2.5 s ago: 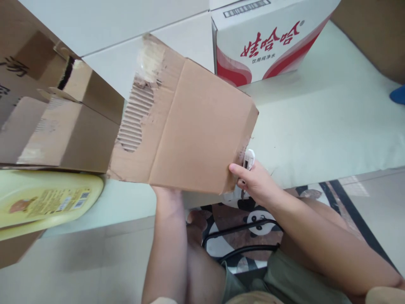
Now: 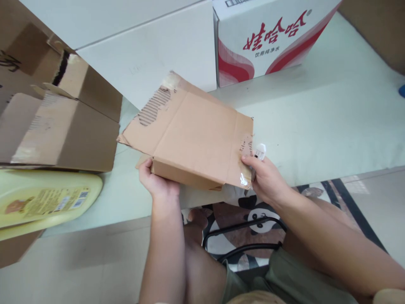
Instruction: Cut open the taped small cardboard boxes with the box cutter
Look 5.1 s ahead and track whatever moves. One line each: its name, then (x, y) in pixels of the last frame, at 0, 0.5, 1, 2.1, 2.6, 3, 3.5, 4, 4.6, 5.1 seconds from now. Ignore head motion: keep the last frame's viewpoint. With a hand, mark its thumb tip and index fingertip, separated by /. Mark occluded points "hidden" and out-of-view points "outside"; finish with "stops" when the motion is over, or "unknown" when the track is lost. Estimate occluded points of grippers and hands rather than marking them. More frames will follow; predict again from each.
white box cutter: (259, 156) (258, 157) (257, 158) (258, 157) (256, 158) (254, 158) (254, 159) (253, 159) stops
right hand: (238, 157)/(238, 156) (237, 159)/(238, 156) (236, 159)/(239, 158) (236, 159)/(239, 158) (236, 161)/(242, 162) (235, 163)/(240, 163) (236, 162)/(241, 162) (235, 163)/(240, 164) stops

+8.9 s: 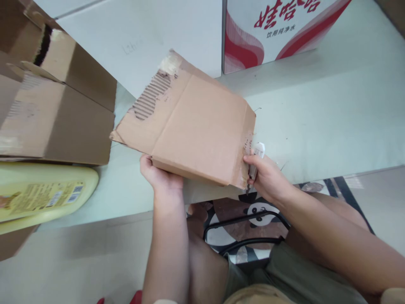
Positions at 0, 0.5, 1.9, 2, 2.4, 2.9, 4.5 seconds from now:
left hand: (145, 146)/(157, 147) (146, 146)/(157, 146) (146, 145)/(158, 132) (146, 144)/(158, 132) (148, 144)/(159, 135) (147, 145)/(160, 138) (148, 145)/(160, 146)

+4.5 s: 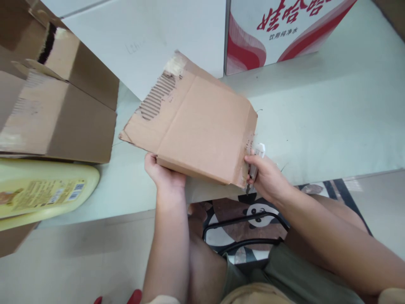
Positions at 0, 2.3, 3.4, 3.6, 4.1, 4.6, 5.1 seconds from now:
small brown cardboard box with torn flaps: (196, 124) (232, 121) (206, 140) (210, 139) (216, 132) (227, 130) (222, 122)
white box cutter: (258, 156) (295, 152) (268, 158) (266, 154) (277, 157) (263, 157) (282, 165)
left hand: (151, 144)/(162, 145) (189, 146)/(184, 132) (169, 166)/(163, 147) (183, 167)/(171, 145) (190, 159)/(184, 139) (212, 163)/(202, 138) (188, 158)/(190, 147)
right hand: (243, 159)/(245, 160) (275, 154)/(269, 134) (250, 162)/(245, 149) (250, 163)/(246, 146) (263, 157)/(252, 142) (254, 163)/(248, 156) (263, 157)/(258, 154)

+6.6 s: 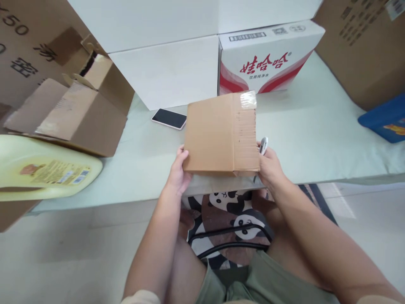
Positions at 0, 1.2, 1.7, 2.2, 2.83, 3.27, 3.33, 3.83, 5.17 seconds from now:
small brown cardboard box with torn flaps: (220, 135) (216, 136) (211, 142) (163, 157) (154, 163) (154, 163) (154, 163) (167, 143) (211, 179)
white box cutter: (263, 149) (257, 143) (219, 137) (147, 126) (67, 120) (90, 111) (106, 105) (221, 162) (261, 188)
small brown cardboard box with taped flap: (76, 119) (76, 119) (76, 119) (76, 119) (77, 129) (86, 137) (83, 132) stops
left hand: (187, 150)/(188, 148) (192, 148)/(188, 140) (184, 150)/(184, 142) (153, 154)/(155, 147) (113, 162)/(114, 161) (128, 154)/(134, 153) (132, 155)/(138, 154) (153, 162)/(161, 145) (180, 156)/(177, 156)
right hand: (245, 151)/(249, 147) (255, 139)/(236, 148) (232, 149)/(238, 149) (127, 142)/(140, 139) (81, 127)/(78, 129) (105, 123)/(86, 117) (116, 119)/(104, 112) (209, 176)/(214, 163) (242, 187)/(254, 191)

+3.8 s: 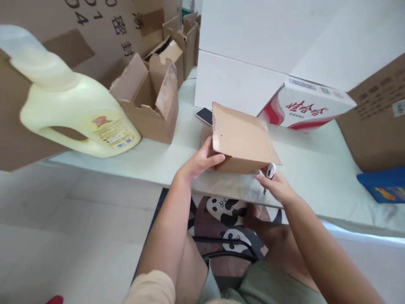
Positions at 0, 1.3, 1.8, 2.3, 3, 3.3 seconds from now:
small brown cardboard box with torn flaps: (240, 142) (252, 185) (259, 157) (283, 166) (360, 105) hidden
white box cutter: (270, 173) (299, 207) hidden hidden (363, 139) (323, 137)
left hand: (228, 153)/(226, 141) (233, 155)/(228, 154) (208, 135)/(218, 145) (238, 153)/(234, 153) (236, 152)/(231, 156) (225, 143)/(221, 147)
right hand: (257, 182)/(257, 172) (285, 200)/(285, 208) unknown

